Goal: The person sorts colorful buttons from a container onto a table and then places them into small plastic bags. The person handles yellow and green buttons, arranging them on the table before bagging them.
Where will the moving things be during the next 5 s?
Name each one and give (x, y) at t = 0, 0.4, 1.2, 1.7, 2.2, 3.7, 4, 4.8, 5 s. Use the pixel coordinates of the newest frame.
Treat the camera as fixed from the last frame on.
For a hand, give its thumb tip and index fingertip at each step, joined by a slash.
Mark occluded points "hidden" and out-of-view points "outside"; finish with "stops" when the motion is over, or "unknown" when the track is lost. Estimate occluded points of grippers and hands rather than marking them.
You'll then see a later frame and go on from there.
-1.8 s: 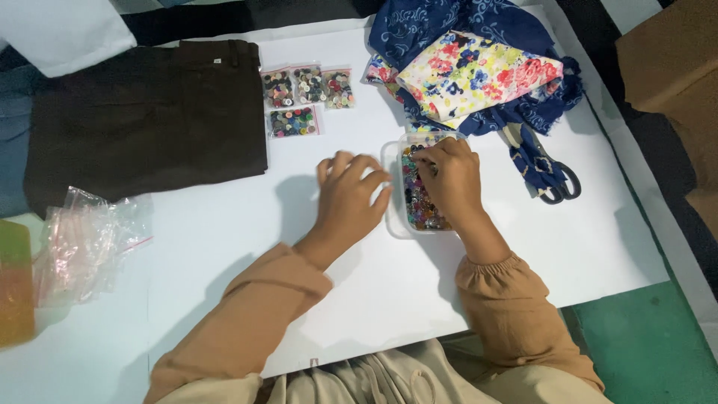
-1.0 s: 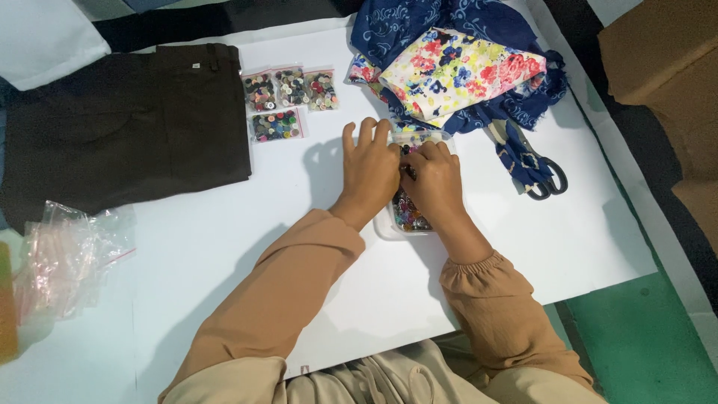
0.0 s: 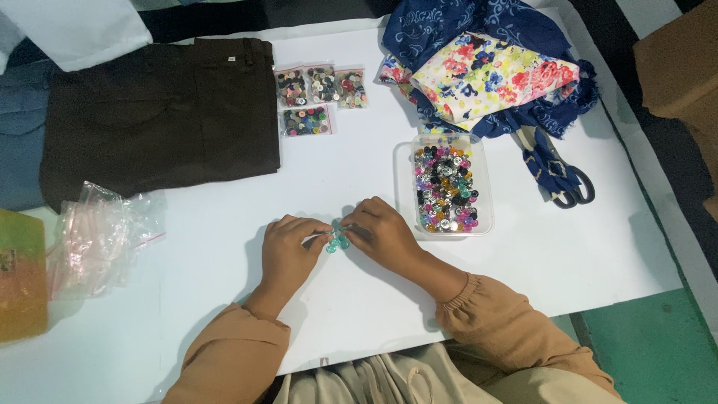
small clear zip bag: hidden hidden hidden hidden hidden (136, 229) (140, 230) (200, 214) (244, 190)
left hand: (325, 234)/(328, 231) (324, 236)/(330, 230) (430, 203)/(436, 195) (450, 188)/(456, 184) (428, 185)/(427, 177) (143, 253)/(135, 234) (142, 254)/(139, 240) (204, 216)/(202, 211) (228, 191)/(228, 193)
right hand: (347, 230)/(344, 223) (347, 232)/(343, 226) (474, 202)/(471, 191) (472, 202)/(469, 194) (468, 193)/(466, 182) (223, 265)/(208, 258) (170, 243)/(165, 234) (215, 210)/(213, 210) (276, 187)/(269, 179)

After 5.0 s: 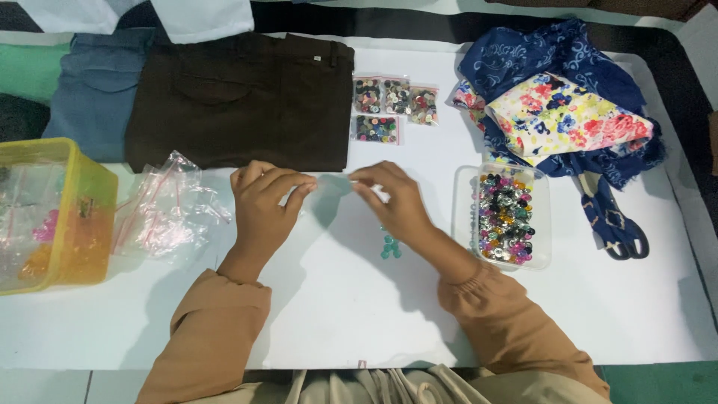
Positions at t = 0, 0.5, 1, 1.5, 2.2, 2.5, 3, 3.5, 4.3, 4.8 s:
small clear zip bag: hidden (227, 167) (262, 163) (370, 210) (371, 221) (366, 226) (364, 236) (362, 230) (357, 213) (358, 214)
small clear zip bag: (331, 184) (264, 188) stops
left hand: (313, 182)/(312, 184) (201, 158)/(218, 153) (254, 154)/(253, 154) (377, 220)/(358, 209) (378, 222)/(356, 212) (383, 225)/(360, 209) (372, 244)/(378, 203) (379, 251)/(376, 205) (371, 224)/(352, 198) (374, 225)/(357, 202)
right hand: (354, 187)/(349, 178) (382, 227)/(379, 219) (388, 224)/(385, 217) (388, 206)/(387, 196) (377, 213)/(373, 211) (381, 218)/(376, 216) (383, 224)/(376, 228) (387, 222)/(379, 226) (402, 236)/(391, 228) (391, 240)/(381, 231)

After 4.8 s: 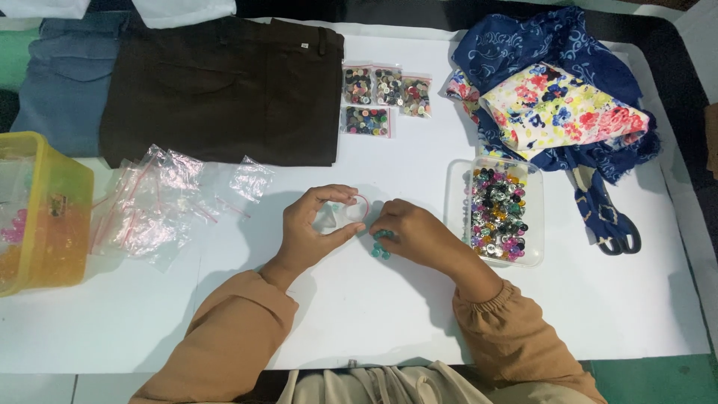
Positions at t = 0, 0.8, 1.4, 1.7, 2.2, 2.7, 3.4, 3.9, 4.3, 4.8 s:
bunch of teal green buttons: (381, 246) (382, 248) (380, 249) (378, 247) (383, 220) (344, 222) (342, 215) (344, 219) (340, 212) (341, 218)
left hand: (364, 223)/(345, 200) (371, 227)/(354, 204) (367, 225)/(352, 203) (367, 225)/(353, 205) (369, 226)/(356, 205) (373, 229)/(356, 205) (370, 224)/(354, 204) (371, 228)/(356, 205) (367, 224)/(351, 203) (369, 226)/(361, 205)
right hand: (382, 237)/(372, 228) (388, 213)/(383, 206) (385, 248)/(376, 240) (380, 247)/(371, 241) (383, 226)/(379, 214) (382, 223)/(381, 215) (392, 249)/(385, 238) (380, 223)/(383, 217) (381, 257)/(374, 252) (370, 221)/(368, 216)

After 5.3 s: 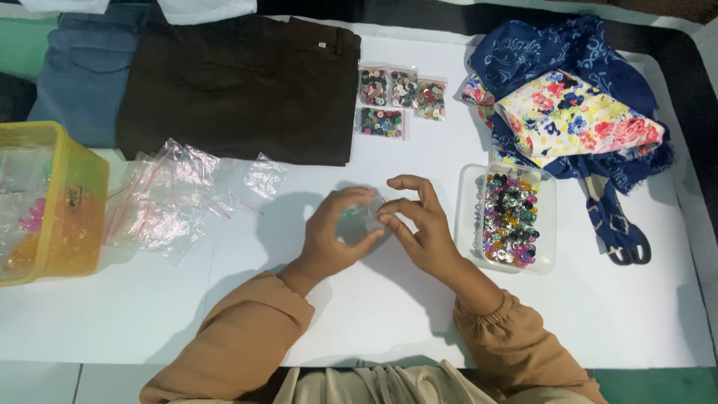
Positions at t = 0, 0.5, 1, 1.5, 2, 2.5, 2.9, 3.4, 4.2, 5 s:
small clear zip bag: (361, 215) (340, 226) (216, 245) outside (2, 171) outside hidden hidden hidden hidden
bunch of teal green buttons: (351, 213) (342, 236) (226, 256) (6, 174) (31, 171) (18, 172) hidden hidden hidden hidden
left hand: (383, 227)/(371, 197) (341, 210)/(339, 202) (223, 223)/(221, 218) outside (6, 177)/outside (160, 137)/(162, 127) (435, 210)/(447, 199) (487, 242)/(484, 245) (487, 230)/(489, 235) (485, 232)/(485, 232)
right hand: (385, 212)/(380, 214) (357, 221)/(365, 188) (264, 249)/(263, 231) (47, 157)/(45, 148) (30, 174)/(45, 156) (247, 236)/(234, 218) (493, 205)/(489, 190) (518, 254)/(509, 245) (538, 222)/(536, 213) (532, 222)/(529, 221)

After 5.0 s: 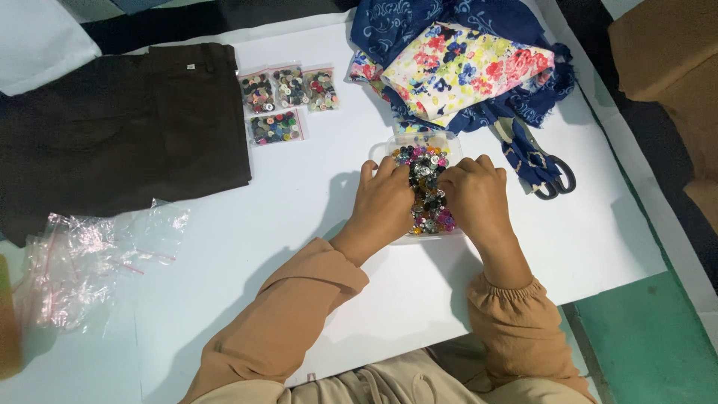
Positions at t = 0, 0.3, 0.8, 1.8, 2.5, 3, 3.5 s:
pink button: hidden hidden hidden hidden (395, 202) (308, 239) hidden
left hand: (401, 210)/(401, 210) (402, 207)/(401, 205) (403, 205)/(403, 200) (401, 205)/(404, 201) (399, 203)/(399, 195) (308, 243)/(308, 236) (337, 230)/(339, 214)
right hand: (445, 187)/(442, 185) (449, 188)/(446, 180) (443, 191)/(439, 181) (428, 196)/(423, 188) (418, 188)/(418, 179) (328, 248)/(330, 241) (396, 172)/(391, 164)

